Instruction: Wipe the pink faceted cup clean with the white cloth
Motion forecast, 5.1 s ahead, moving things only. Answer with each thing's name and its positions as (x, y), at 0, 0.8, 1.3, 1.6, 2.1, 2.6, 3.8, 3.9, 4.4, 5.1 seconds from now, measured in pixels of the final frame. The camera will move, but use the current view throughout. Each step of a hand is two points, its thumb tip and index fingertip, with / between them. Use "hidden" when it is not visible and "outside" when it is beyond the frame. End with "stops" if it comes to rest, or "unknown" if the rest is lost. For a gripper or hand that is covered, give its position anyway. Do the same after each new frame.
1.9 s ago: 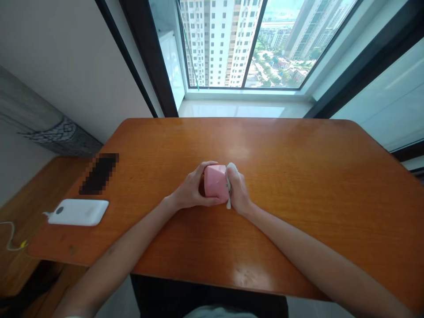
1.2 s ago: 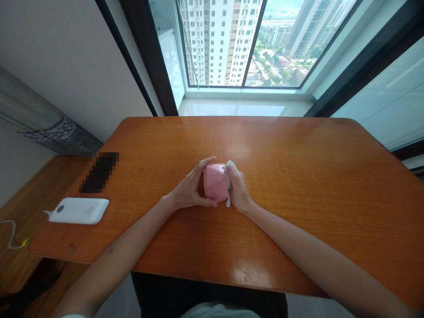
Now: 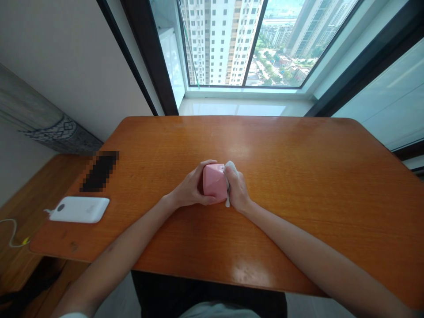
left hand: (219, 205)/(215, 162) (217, 211)/(220, 171) (216, 215)/(216, 165) (219, 211)/(218, 167) (218, 210)/(217, 167) (217, 207)/(216, 168) (219, 212)/(219, 170) (219, 211)/(218, 167) (218, 212)/(219, 169) (217, 206)/(217, 165)
right hand: (226, 165)/(224, 185) (227, 164)/(225, 184) (227, 165)/(223, 186) (227, 167)/(226, 187) (227, 165)/(227, 183) (221, 174)/(225, 192) (226, 168)/(227, 188) (222, 174)/(226, 192) (227, 166)/(225, 188) (222, 174)/(225, 192)

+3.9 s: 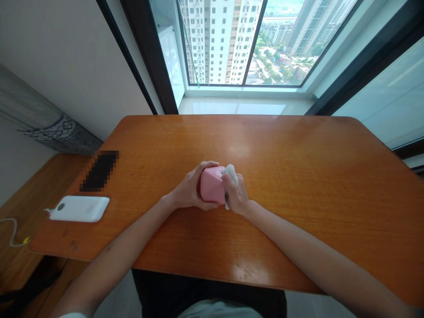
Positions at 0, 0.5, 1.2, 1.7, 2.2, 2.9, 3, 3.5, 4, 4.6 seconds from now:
right hand: (222, 173)/(226, 192) (227, 165)/(225, 187) (222, 173)/(225, 192) (224, 170)/(225, 190) (226, 168)/(226, 188) (222, 175)/(223, 193) (224, 170)/(224, 192) (223, 172)/(227, 193) (220, 177)/(224, 197) (224, 168)/(225, 188)

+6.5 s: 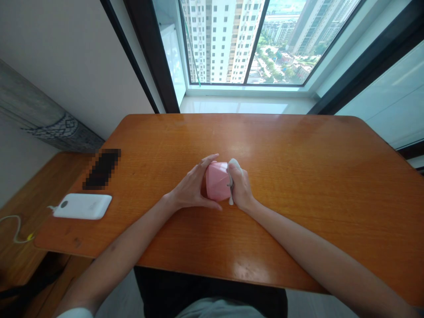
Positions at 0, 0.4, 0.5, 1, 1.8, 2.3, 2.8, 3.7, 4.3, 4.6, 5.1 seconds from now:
left hand: (220, 210)/(216, 155) (221, 205)/(224, 169) (222, 206)/(220, 163) (222, 209)/(220, 164) (218, 212)/(216, 159) (219, 210)/(217, 158) (220, 209)/(216, 158) (218, 208)/(218, 163) (217, 207)/(216, 161) (215, 202)/(216, 162) (214, 203)/(215, 161)
right hand: (230, 162)/(228, 181) (233, 160)/(227, 180) (230, 163)/(228, 181) (230, 165)/(227, 185) (230, 164)/(226, 185) (231, 162)/(227, 181) (229, 163)/(227, 184) (234, 160)/(229, 180) (230, 164)/(227, 185) (227, 167)/(226, 189) (227, 166)/(225, 189)

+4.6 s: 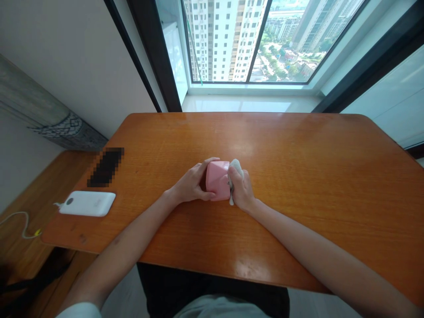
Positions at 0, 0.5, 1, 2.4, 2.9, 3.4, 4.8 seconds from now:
left hand: (218, 200)/(218, 161) (216, 201)/(218, 160) (218, 212)/(222, 168) (224, 205)/(223, 162) (220, 198)/(218, 162) (221, 210)/(223, 168) (222, 196)/(219, 161)

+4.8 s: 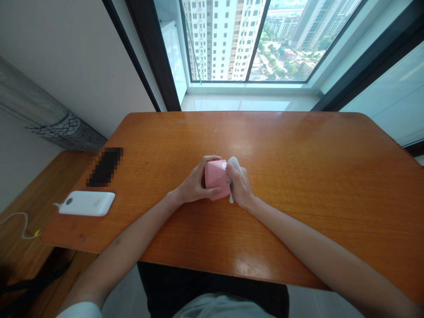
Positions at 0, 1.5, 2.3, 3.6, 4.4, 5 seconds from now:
left hand: (222, 195)/(219, 160) (223, 208)/(225, 166) (219, 192)/(218, 160) (224, 207)/(225, 164) (220, 198)/(218, 159) (219, 208)/(225, 169)

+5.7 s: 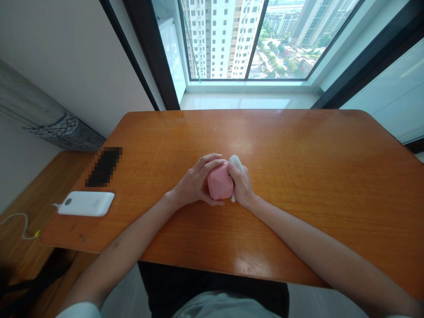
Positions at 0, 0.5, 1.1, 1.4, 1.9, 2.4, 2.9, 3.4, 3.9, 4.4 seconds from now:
left hand: (224, 208)/(223, 162) (221, 199)/(219, 161) (221, 205)/(227, 174) (223, 208)/(226, 169) (224, 210)/(224, 164) (220, 201)/(219, 161) (219, 214)/(224, 170) (222, 210)/(224, 164) (221, 199)/(221, 161) (217, 216)/(222, 165)
right hand: (227, 163)/(232, 177) (225, 166)/(227, 184) (225, 166)/(229, 183) (226, 164)/(229, 180) (224, 169)/(228, 182) (220, 171)/(228, 185) stops

